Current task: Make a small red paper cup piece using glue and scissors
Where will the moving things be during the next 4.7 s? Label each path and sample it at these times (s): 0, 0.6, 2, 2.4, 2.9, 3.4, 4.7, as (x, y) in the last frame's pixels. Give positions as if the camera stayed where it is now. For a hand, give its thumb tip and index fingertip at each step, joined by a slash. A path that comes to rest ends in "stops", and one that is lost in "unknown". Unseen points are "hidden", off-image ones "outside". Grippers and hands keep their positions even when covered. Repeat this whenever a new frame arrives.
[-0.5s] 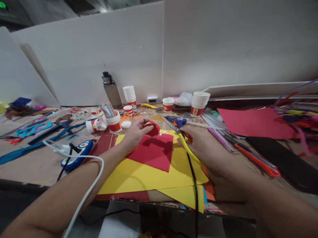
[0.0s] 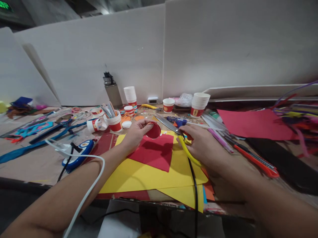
yellow and red handled scissors: (180, 136) (181, 136) (179, 144) stops
round red paper cup piece: (154, 130) (152, 126) (148, 126) stops
right hand: (180, 139)/(177, 132) (178, 140)/(176, 139) (171, 148)/(176, 155) (171, 147)/(175, 155) (171, 148)/(177, 155) (169, 148)/(175, 155) (169, 149)/(174, 156)

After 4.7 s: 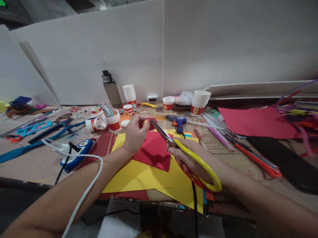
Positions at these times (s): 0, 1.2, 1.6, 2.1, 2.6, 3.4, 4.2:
yellow and red handled scissors: (177, 145) (180, 139) (181, 134) (180, 134) (179, 135) (178, 135) (183, 133)
left hand: (150, 121)/(149, 120) (145, 115)/(143, 115) (151, 119)/(148, 119) stops
right hand: (169, 149)/(173, 155) (170, 145)/(174, 149) (184, 137)/(180, 129) (184, 138)/(180, 130) (183, 138)/(179, 130) (182, 138)/(177, 131) (184, 136)/(180, 132)

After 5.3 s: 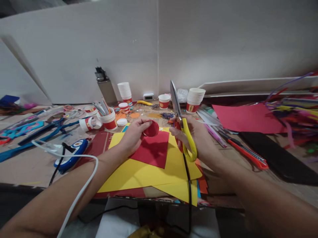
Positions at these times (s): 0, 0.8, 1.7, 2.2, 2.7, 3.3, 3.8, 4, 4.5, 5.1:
yellow and red handled scissors: (182, 124) (166, 132) (161, 155) stops
round red paper cup piece: (151, 128) (140, 120) (143, 126) (145, 134) stops
white paper cup base: (122, 122) (122, 122) (122, 122) (122, 122) (123, 121) (124, 120) hidden hidden hidden (149, 118)
left hand: (153, 123)/(151, 124) (141, 118)/(137, 118) (142, 120)/(141, 120) (143, 123)/(143, 125) (125, 105)/(120, 118) (117, 101)/(117, 115) (135, 116)/(135, 123) (135, 123)/(133, 120) (125, 125)/(126, 122) (146, 118)/(144, 116)
right hand: (170, 131)/(171, 123) (160, 137)/(166, 140) (169, 160)/(163, 155) (165, 141)/(164, 145) (167, 143)/(164, 144) (168, 147)/(165, 148) (171, 139)/(168, 140) (169, 140)/(167, 140) (165, 144)/(166, 148) (162, 135)/(164, 117)

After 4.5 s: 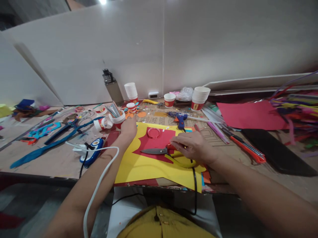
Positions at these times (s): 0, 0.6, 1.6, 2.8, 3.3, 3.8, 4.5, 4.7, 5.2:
white paper cup base: hidden (157, 118) (170, 130) (167, 128) (168, 128) (171, 131) stops
left hand: (134, 124)/(135, 122) (156, 120)/(153, 117) (168, 127)/(164, 126) (165, 129)/(161, 125) (167, 130)/(166, 128) (168, 130)/(168, 134) (173, 138)/(171, 134) (172, 136)/(167, 137) (170, 136)/(168, 137)
right hand: (174, 142)/(174, 146) (170, 135)/(171, 118) (170, 137)/(169, 122) (172, 132)/(169, 129) (173, 129)/(171, 126) (169, 136)/(169, 124) (172, 130)/(173, 128) (170, 134)/(172, 126) (170, 137)/(170, 122)

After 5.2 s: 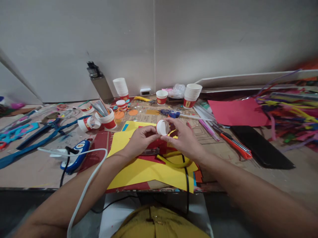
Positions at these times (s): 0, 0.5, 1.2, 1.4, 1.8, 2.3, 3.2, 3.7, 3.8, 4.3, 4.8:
round red paper cup piece: hidden (146, 133) (145, 130) (148, 130) (156, 127) stops
left hand: (162, 135)/(160, 136) (148, 126)/(147, 124) (138, 125)/(139, 125) (142, 126)/(144, 126) (159, 129)/(158, 125) (157, 131)/(155, 127) (160, 143)/(161, 120) (160, 144)/(163, 121) (161, 145)/(164, 121) (156, 132)/(161, 118) (157, 137)/(160, 120)
right hand: (162, 137)/(162, 121) (166, 134)/(165, 119) (167, 126)/(165, 126) (163, 129)/(162, 127) (162, 137)/(163, 121) stops

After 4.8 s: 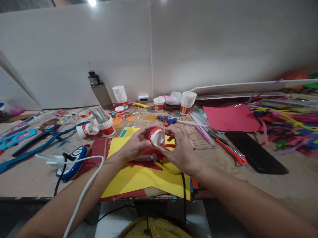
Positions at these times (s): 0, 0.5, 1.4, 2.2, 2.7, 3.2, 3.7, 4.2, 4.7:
right hand: (158, 145)/(163, 129) (157, 146)/(161, 132) (156, 146)/(162, 133) (158, 145)/(160, 130) (157, 145)/(162, 131) (160, 144)/(160, 132) (161, 144)/(157, 133) stops

